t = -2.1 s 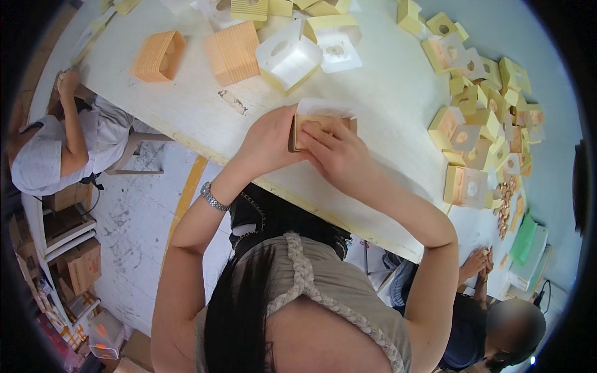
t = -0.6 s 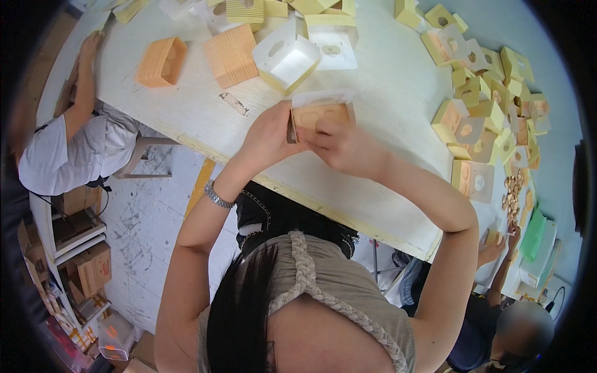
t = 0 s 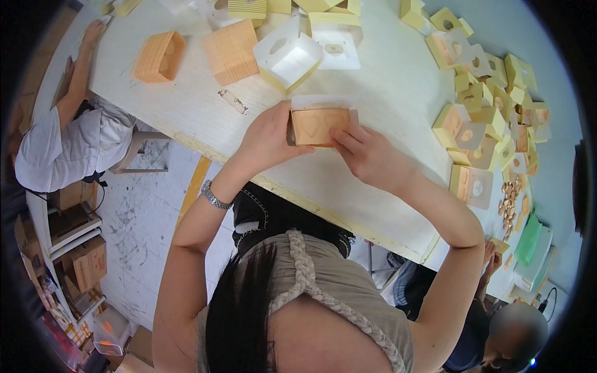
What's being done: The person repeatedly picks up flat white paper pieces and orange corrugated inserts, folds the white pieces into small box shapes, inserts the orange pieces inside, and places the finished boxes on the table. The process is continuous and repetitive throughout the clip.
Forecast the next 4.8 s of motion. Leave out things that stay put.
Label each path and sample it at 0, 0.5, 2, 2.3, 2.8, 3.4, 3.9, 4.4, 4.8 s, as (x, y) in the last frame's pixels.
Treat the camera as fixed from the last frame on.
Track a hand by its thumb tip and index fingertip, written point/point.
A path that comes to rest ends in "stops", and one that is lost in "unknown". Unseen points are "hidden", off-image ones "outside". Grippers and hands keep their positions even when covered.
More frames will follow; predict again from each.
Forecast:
yellow and white paper box: (323, 119) (326, 120) (306, 97) (299, 97) (299, 100) (306, 126) (330, 123) (443, 45) (443, 45)
orange insert: (321, 127) (321, 126) (313, 118) (307, 119) (307, 117) (309, 134) (328, 133) (392, 82) (436, 49)
yellow and white paper box: (288, 56) (288, 56) (288, 56) (288, 56) (288, 56) (288, 56) (288, 56) (314, 79) (302, 120)
left hand: (308, 149)/(293, 109) (308, 149)/(300, 107) (313, 135)/(318, 114) (314, 140)/(319, 115) (318, 143)/(324, 126) (299, 155)/(275, 97) (303, 156)/(302, 106) (291, 121)/(293, 111) (286, 147)/(286, 145)
right hand: (344, 152)/(341, 146) (347, 141)/(342, 135) (336, 125)/(337, 104) (332, 130)/(335, 108) (328, 132)/(335, 109) (331, 136)/(348, 103) (313, 157)/(311, 127) (356, 52)/(350, 36) (242, 53)/(252, 53)

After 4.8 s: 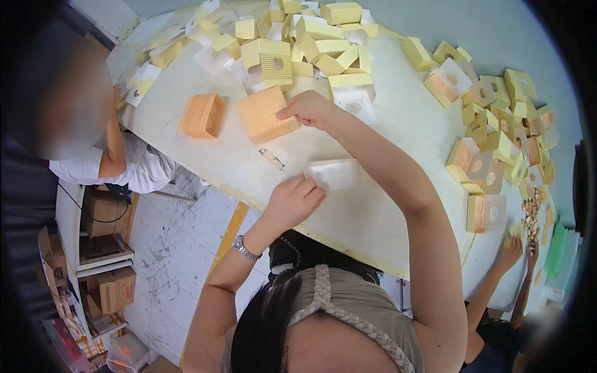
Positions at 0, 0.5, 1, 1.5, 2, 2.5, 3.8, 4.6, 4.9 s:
yellow and white paper box: (331, 174) (335, 171) (338, 164) (344, 160) (348, 164) (351, 160) (354, 165) (350, 164) (351, 170)
orange insert: (279, 110) (376, 150) (337, 172) (344, 168) (347, 171) (353, 165) (353, 171) (347, 169) (349, 174)
left hand: (319, 197)/(319, 196) (329, 195)/(300, 139) (337, 192)/(314, 135) (338, 192)/(325, 140) (338, 192)/(326, 142) (344, 189)/(327, 144) (343, 193)/(328, 147) (340, 189)/(326, 144) (334, 191)/(324, 140)
right hand: (276, 115)/(284, 115) (386, 155)/(388, 135) (353, 182)/(340, 169) (369, 181)/(355, 167) (371, 179)/(362, 165) (366, 156)/(364, 149) (366, 171)/(365, 163) (362, 190)/(360, 179) (351, 189)/(346, 176)

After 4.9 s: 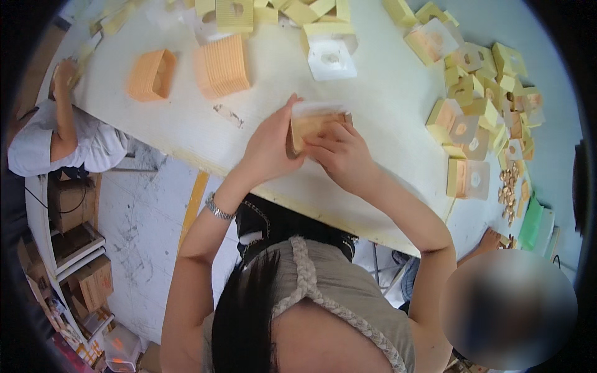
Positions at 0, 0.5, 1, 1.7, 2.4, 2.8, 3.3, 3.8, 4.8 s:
yellow and white paper box: (320, 127) (424, 46) stops
orange insert: (317, 131) (420, 54) stops
yellow and white paper box: (330, 51) (318, 77) (280, 143) (286, 121) (305, 113) (310, 114) (313, 114) stops
orange insert: hidden hidden (241, 62) (332, 80) (302, 124) (307, 121) (310, 120) stops
stack of orange inserts: (222, 66) (222, 66) (220, 68) (245, 67) stops
left hand: (301, 150)/(289, 92) (279, 136)/(245, 82) (275, 160)/(257, 128) (279, 149)/(258, 120) (303, 146)/(288, 102) (301, 147)/(286, 104) (301, 146)/(286, 105) stops
right hand: (321, 147)/(315, 133) (334, 68)/(331, 63) (232, 67)/(243, 68) (334, 68)/(335, 70) (317, 138)/(303, 120) (345, 135)/(324, 119) (349, 133)/(334, 114) (340, 118)/(334, 117) (335, 112)/(335, 112)

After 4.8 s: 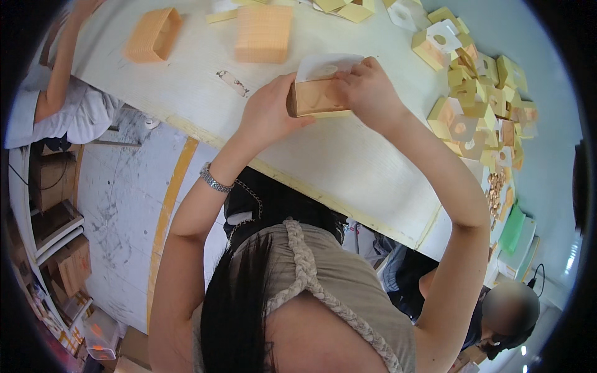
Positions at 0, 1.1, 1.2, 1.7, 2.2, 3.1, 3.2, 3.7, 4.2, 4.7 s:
yellow and white paper box: hidden (354, 3) (356, 5) (299, 80) (259, 105) (277, 85) (290, 77) (321, 94) (329, 94) (328, 96)
orange insert: hidden hidden hidden hidden (258, 41) (356, 85) (374, 86) (339, 101) (328, 103) (325, 102)
yellow and white paper box: hidden hidden hidden (308, 26) (373, 19) stops
stack of orange inserts: (263, 34) (263, 34) (263, 34) (263, 34) (238, 35) (253, 22) stops
left hand: (309, 119)/(296, 76) (298, 109)/(297, 67) (295, 109)/(294, 68) (325, 120)/(306, 79) (261, 137)/(247, 124) (274, 121)/(239, 66) (293, 112)/(250, 54) (312, 131)/(298, 68) (313, 131)/(302, 69) (315, 128)/(304, 74)
right hand: (345, 93)/(345, 93) (358, 19)/(363, 4) (350, 20)/(354, 6) (316, 88)/(325, 84) (247, 46)/(271, 42) (349, 72)/(362, 57) (352, 95)/(371, 66) (348, 130)/(335, 111) (350, 123)/(340, 105) (351, 118)/(348, 100)

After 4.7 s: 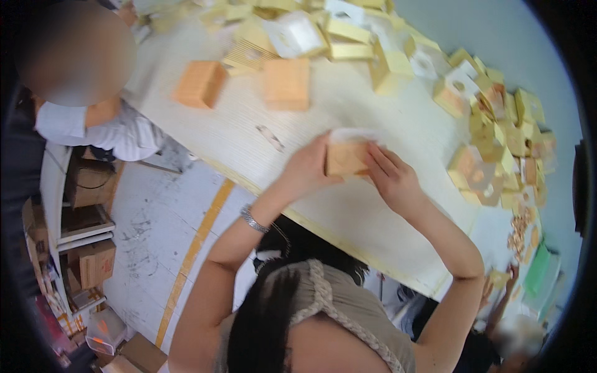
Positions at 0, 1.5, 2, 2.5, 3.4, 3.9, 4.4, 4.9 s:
yellow and white paper box: (352, 152) (477, 81) hidden hidden hidden hidden hidden hidden
orange insert: (349, 158) (477, 83) hidden hidden hidden hidden hidden hidden
yellow and white paper box: hidden hidden (392, 26) (332, 155) (331, 134) (333, 141) (340, 145) (344, 152)
orange insert: hidden hidden hidden (301, 86) (376, 140) (337, 154) (336, 157) (344, 158)
left hand: (341, 180)/(332, 131) (324, 168)/(319, 120) (319, 156)/(303, 112) (305, 184)/(310, 154) (317, 166)/(318, 141) (332, 177)/(303, 111) (331, 180)/(319, 117) (336, 180)/(329, 122)
right hand: (372, 172)/(370, 156) (451, 92)/(454, 78) (413, 36)/(412, 26) (304, 96)/(310, 95) (374, 158)/(395, 131) (348, 174)/(331, 159) (357, 177)/(347, 160) (366, 184)/(361, 165)

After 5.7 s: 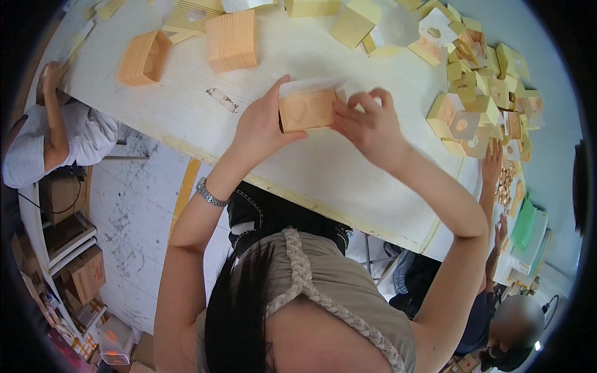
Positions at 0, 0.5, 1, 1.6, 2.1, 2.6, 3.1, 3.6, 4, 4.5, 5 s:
yellow and white paper box: (311, 105) (311, 103) (308, 104) (350, 82) hidden hidden hidden hidden hidden hidden hidden
orange insert: (308, 110) (309, 111) (307, 112) (343, 85) hidden hidden hidden hidden hidden hidden hidden
yellow and white paper box: (392, 33) (392, 33) (392, 33) (392, 33) (351, 92) (270, 115) (268, 104) (268, 93) (296, 90) (305, 97) (306, 94)
orange insert: hidden hidden hidden hidden hidden (239, 40) (233, 43) (355, 78) (309, 92) (303, 106) (307, 100)
stack of orange inserts: (232, 42) (232, 42) (232, 42) (232, 42) (232, 42) (232, 42) (213, 43) (228, 48) stops
left hand: (304, 137)/(288, 76) (302, 135)/(286, 77) (297, 136)/(286, 80) (295, 131)/(283, 76) (298, 137)/(281, 75) (265, 146)/(256, 123) (263, 135)/(252, 113) (261, 126)/(250, 95) (292, 133)/(263, 76) (296, 133)/(271, 73) (297, 129)/(275, 77)
right hand: (341, 127)/(343, 119) (316, 139)/(311, 129) (335, 129)/(331, 123) (367, 109)/(367, 104) (348, 116)/(356, 115) (232, 36)/(238, 41) (219, 43)/(226, 37) (343, 87)/(356, 61) (333, 118)/(315, 105) (339, 124)/(323, 109) (343, 111)/(337, 103)

